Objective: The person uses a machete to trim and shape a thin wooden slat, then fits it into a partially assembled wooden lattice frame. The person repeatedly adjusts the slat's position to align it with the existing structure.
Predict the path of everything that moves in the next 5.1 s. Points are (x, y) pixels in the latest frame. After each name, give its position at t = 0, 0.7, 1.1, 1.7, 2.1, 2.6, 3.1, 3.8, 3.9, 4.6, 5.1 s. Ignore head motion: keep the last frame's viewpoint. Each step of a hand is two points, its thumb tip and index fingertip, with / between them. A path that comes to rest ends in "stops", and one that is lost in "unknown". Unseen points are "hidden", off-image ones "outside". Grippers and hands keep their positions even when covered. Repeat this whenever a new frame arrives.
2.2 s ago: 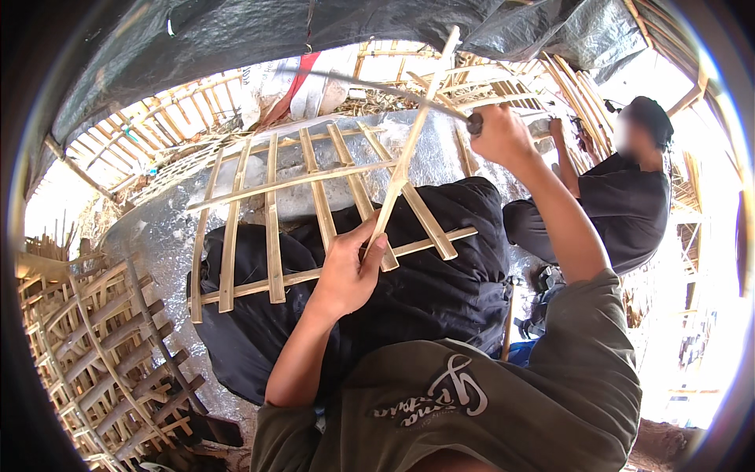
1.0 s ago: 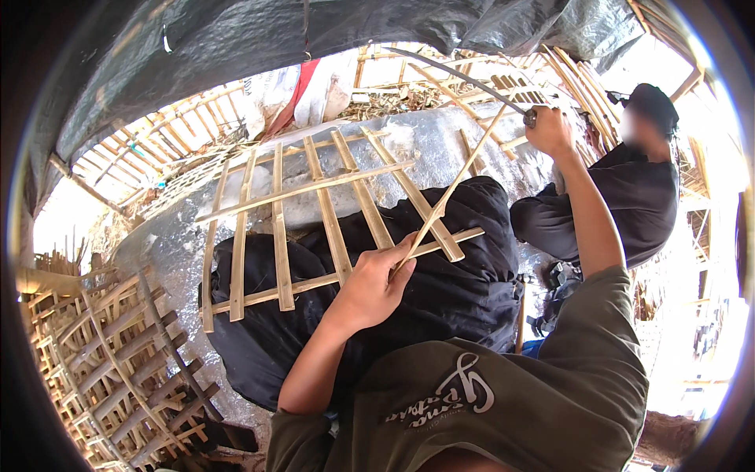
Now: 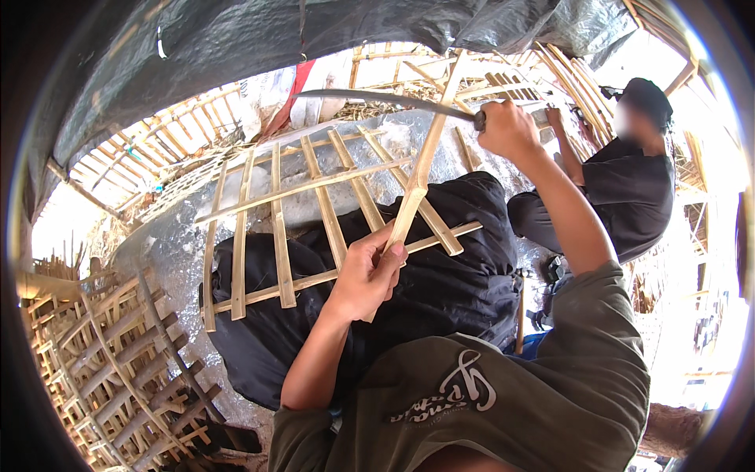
machete: (401, 100) (494, 76) (428, 78) (396, 77) (434, 85) (362, 143) (316, 209) (467, 65) (468, 68) (440, 121) (398, 142)
thin bamboo slat: (419, 177) (419, 167) (316, 136) (299, 145) (312, 146) (344, 150) (358, 148) (393, 199) (405, 213) (365, 247) (320, 203)
left hand: (403, 240)/(411, 249) (387, 243)/(398, 245) (309, 219)/(301, 189) (297, 207)/(295, 177) (294, 210)/(314, 184) (341, 218)/(350, 212) (353, 230)/(356, 227) (364, 256)/(369, 264) (358, 266)/(368, 272) (273, 222)/(349, 263) (396, 226)/(393, 204)
right hand: (485, 131)/(488, 121) (518, 106)/(522, 100) (484, 99)/(484, 90) (434, 142)/(452, 148) (463, 173)/(482, 183) (446, 202)/(470, 206) (417, 237)/(427, 230) (482, 133)/(488, 128) (493, 133)/(497, 110) (498, 201)/(498, 188) (445, 238)/(449, 241)

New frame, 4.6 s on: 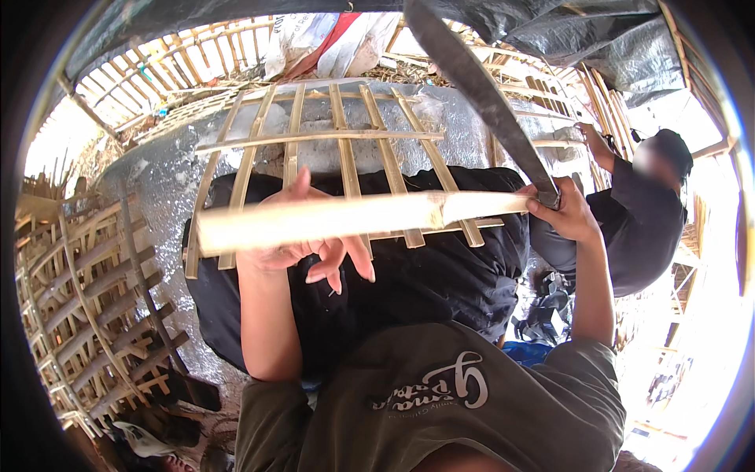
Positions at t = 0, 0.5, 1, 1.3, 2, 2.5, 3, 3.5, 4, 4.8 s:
machete: (490, 106) (446, 114) (485, 85) (364, 121) (350, 103) (340, 133) (359, 78) (384, 58) (339, 133) (362, 120)
thin bamboo slat: (377, 214) (347, 155) (347, 154) (401, 171) (412, 176) (412, 180) (412, 179) (424, 186) (406, 179) (417, 180)
left hand: (297, 163)/(377, 230) (430, 201)/(427, 176) (352, 164)/(380, 173) (397, 178)/(419, 203) (406, 192)/(412, 228) (411, 196)/(410, 226) (408, 196)/(409, 235) (423, 204)/(416, 237) (399, 189)/(400, 227) (406, 199)/(405, 239)
right hand: (527, 203)/(529, 190) (471, 225)/(472, 230) (505, 198)/(507, 191) (469, 190)/(498, 190) (479, 146)/(484, 133) (468, 154)/(478, 139) (488, 124)/(487, 104) (504, 111)/(503, 95) (466, 129)/(470, 121) (497, 121)/(494, 107)

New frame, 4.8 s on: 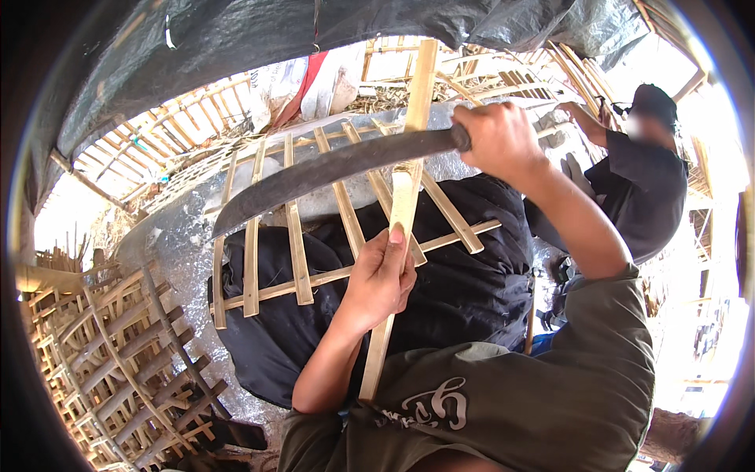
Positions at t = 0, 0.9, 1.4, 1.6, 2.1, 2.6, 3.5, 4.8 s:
machete: (348, 160) (464, 44) (332, 86) (378, 36) (363, 68) (401, 30) (353, 125) (374, 92)
thin bamboo slat: (403, 206) (362, 196) (383, 202) (398, 203) (396, 203) (412, 208) (383, 199) (401, 216)
left hand: (397, 226)/(405, 262) (358, 203)/(371, 241) (381, 214)/(389, 251) (394, 221)/(398, 257) (392, 222)/(395, 257) (405, 227)/(407, 263) (385, 212)/(393, 239) (400, 218)/(403, 248)
right hand: (470, 130)/(464, 118) (487, 58)/(490, 52) (441, 97)/(441, 85) (462, 71)/(464, 61) (466, 97)/(461, 85) (491, 80)/(491, 69) (448, 150)/(461, 147) (475, 123)/(470, 114)

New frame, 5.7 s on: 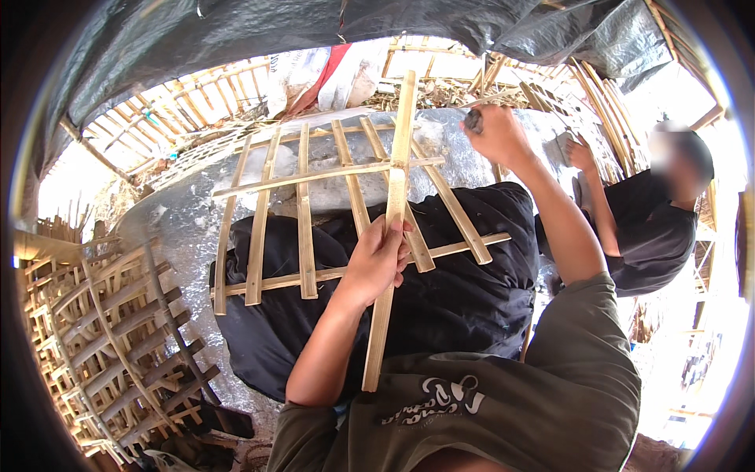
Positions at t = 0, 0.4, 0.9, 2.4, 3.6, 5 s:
machete: (470, 119) (346, 167) (343, 165) (485, 63) (425, 49) (468, 50)
thin bamboo slat: (394, 218) (403, 219) (392, 217) (415, 211) (412, 216) (398, 211)
left hand: (402, 217)/(413, 230) (408, 228)/(412, 230) (397, 229)/(399, 224) (411, 245)/(412, 227) (410, 243)/(411, 225) (407, 219)/(418, 221)
right hand: (470, 129)/(469, 124) (457, 176)/(451, 163) (464, 171)/(461, 163) (521, 98)/(526, 90) (514, 103)/(514, 92) (505, 109)/(518, 112)

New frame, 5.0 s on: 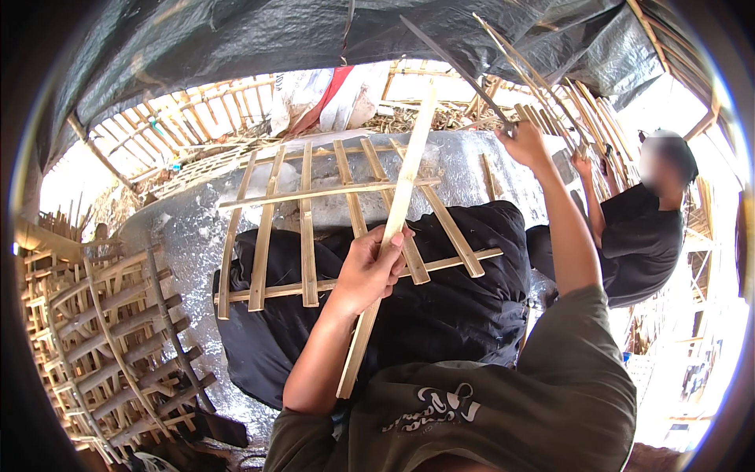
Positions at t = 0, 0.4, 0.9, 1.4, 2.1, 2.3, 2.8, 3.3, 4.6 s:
machete: (462, 74) (384, 154) (356, 181) (351, 176) (392, 127) (406, 129) (432, 137) (445, 102) (359, 157)
thin bamboo slat: (394, 227) (397, 233) (396, 239) (393, 235) (393, 233) (394, 240) (361, 205) (355, 196) (377, 220)
left hand: (402, 234)/(413, 237) (404, 237)/(412, 239) (402, 244)/(407, 239) (397, 247)/(403, 242) (398, 250)/(401, 244) (400, 260)/(404, 255) (365, 221)/(378, 220) (361, 224)/(364, 221) (376, 234)/(379, 242)
right hand: (496, 130)/(509, 133) (455, 184)/(468, 181) (452, 203)/(454, 189) (456, 194)/(455, 181) (473, 166)/(473, 155) (477, 154)/(478, 146) (468, 172)/(475, 168) (469, 177)/(480, 180) (437, 191)/(445, 182)

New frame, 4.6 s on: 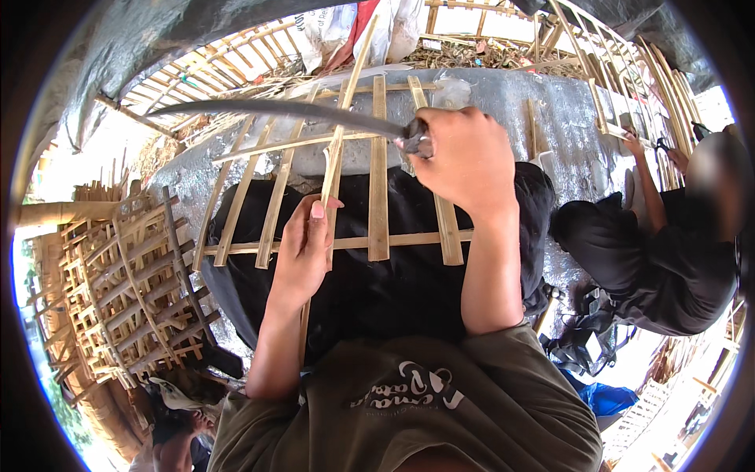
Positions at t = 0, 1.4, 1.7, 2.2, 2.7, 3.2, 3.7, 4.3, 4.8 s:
machete: (307, 111) (299, 185) (310, 184) (314, 194) (309, 177) (364, 125) (314, 213) (395, 86) (319, 191)
thin bamboo slat: (330, 183) (385, 215) (382, 222) (387, 221) (375, 216) (390, 231) (383, 229) (358, 215) (379, 227)
left hand: (319, 202)/(338, 206) (373, 263)/(376, 255) (371, 262)/(376, 256) (376, 268)/(378, 260) (365, 251)/(370, 245) (372, 272)/(383, 272) (365, 270)/(381, 268) (340, 273)/(359, 271) (361, 268)/(377, 259)
right hand: (414, 146)/(428, 134) (443, 202)/(445, 186) (449, 195)/(445, 177) (445, 193)/(446, 185) (440, 199)/(443, 187) (467, 166)/(470, 162) (451, 219)/(456, 201) (508, 155)/(504, 140) (449, 195)/(457, 171)

